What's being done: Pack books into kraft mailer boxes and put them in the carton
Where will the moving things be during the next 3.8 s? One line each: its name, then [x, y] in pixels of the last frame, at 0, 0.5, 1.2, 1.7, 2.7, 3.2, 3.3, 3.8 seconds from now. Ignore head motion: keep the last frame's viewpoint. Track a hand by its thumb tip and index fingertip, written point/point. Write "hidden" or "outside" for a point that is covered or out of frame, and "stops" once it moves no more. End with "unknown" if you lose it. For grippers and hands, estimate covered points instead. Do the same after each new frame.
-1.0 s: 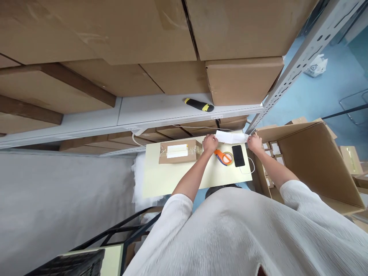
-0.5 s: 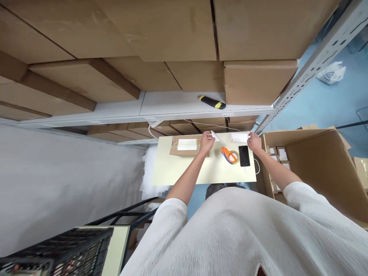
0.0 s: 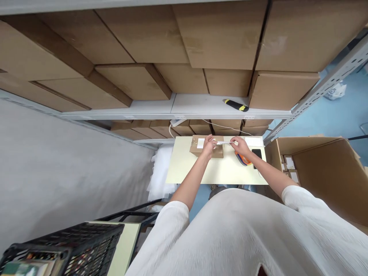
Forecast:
small kraft mailer box: [206, 146] [206, 146] [206, 146] [206, 146] [206, 148] [227, 147] [236, 149] [297, 170]
white shipping label: [223, 143] [206, 144] [206, 144] [205, 145] [206, 146] [228, 145] [237, 148] [299, 170]
left hand: [216, 141]/[212, 135] [199, 142]/[197, 138] [199, 146]/[198, 138] [202, 150]/[205, 145] [199, 151]/[195, 140] [218, 152]/[216, 139] [226, 154]/[224, 140] [283, 174]/[284, 157]
right hand: [230, 143]/[230, 143] [213, 144]/[215, 142] [215, 145]/[215, 140] [210, 148]/[210, 143] [214, 153]/[221, 142] [235, 155]/[247, 145] [244, 158]/[256, 148] [306, 187]/[324, 180]

